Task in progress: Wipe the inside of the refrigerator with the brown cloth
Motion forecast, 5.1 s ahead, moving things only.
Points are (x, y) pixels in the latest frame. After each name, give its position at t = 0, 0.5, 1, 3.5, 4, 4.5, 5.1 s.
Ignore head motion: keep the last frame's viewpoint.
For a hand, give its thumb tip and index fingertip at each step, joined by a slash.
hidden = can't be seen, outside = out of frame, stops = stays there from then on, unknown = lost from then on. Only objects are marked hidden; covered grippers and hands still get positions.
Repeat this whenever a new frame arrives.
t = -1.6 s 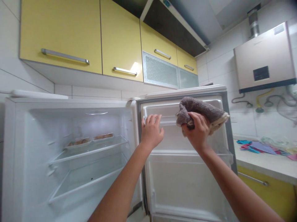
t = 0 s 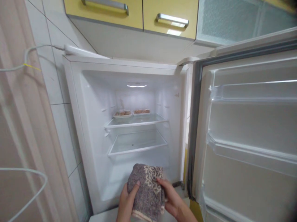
brown patterned cloth: (147, 190) (145, 174) (145, 175) (133, 187) (135, 187) (131, 183) (137, 178)
left hand: (139, 181)/(137, 180) (134, 175)/(132, 171) (151, 188)/(153, 177) unknown
right hand: (159, 177)/(152, 177) (153, 166)/(152, 161) (160, 172)/(158, 172) (158, 183)/(150, 178) (161, 199)/(152, 192) (153, 187)/(148, 180) (157, 178)/(152, 172)

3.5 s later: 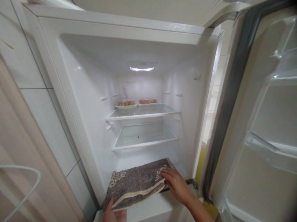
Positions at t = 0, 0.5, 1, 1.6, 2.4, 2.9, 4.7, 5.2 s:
brown patterned cloth: (139, 183) (142, 184) (137, 179) (144, 174) (160, 171) (158, 171) (172, 170) (166, 157)
right hand: (168, 181)/(158, 174) (171, 198)/(161, 190) (162, 184)/(156, 175) (166, 174)/(160, 167) (180, 166)/(177, 164) (173, 172)/(166, 163) (161, 171)/(165, 162) unknown

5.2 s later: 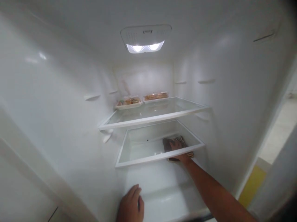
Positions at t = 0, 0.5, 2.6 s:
brown patterned cloth: (188, 169) (180, 154) (181, 162)

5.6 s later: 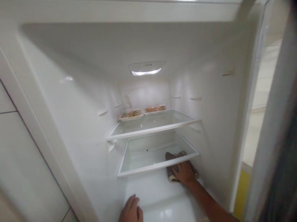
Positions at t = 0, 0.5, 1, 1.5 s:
brown patterned cloth: (181, 166) (143, 198) (192, 193) hidden
left hand: (135, 207)/(138, 199) (133, 208)/(133, 192) (141, 212)/(144, 201) (137, 211)/(141, 199)
right hand: (174, 168)/(175, 161) outside/(128, 206) (184, 203)/(181, 186) unknown

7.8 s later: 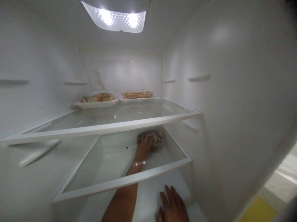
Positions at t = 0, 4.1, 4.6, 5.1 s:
brown patterned cloth: (150, 139) (194, 178) (214, 137) (192, 146)
left hand: (147, 145)/(152, 139) outside/(139, 213) outside outside
right hand: (160, 208)/(159, 194) (185, 194)/(175, 184) (205, 159)/(190, 139) (191, 161)/(179, 148)

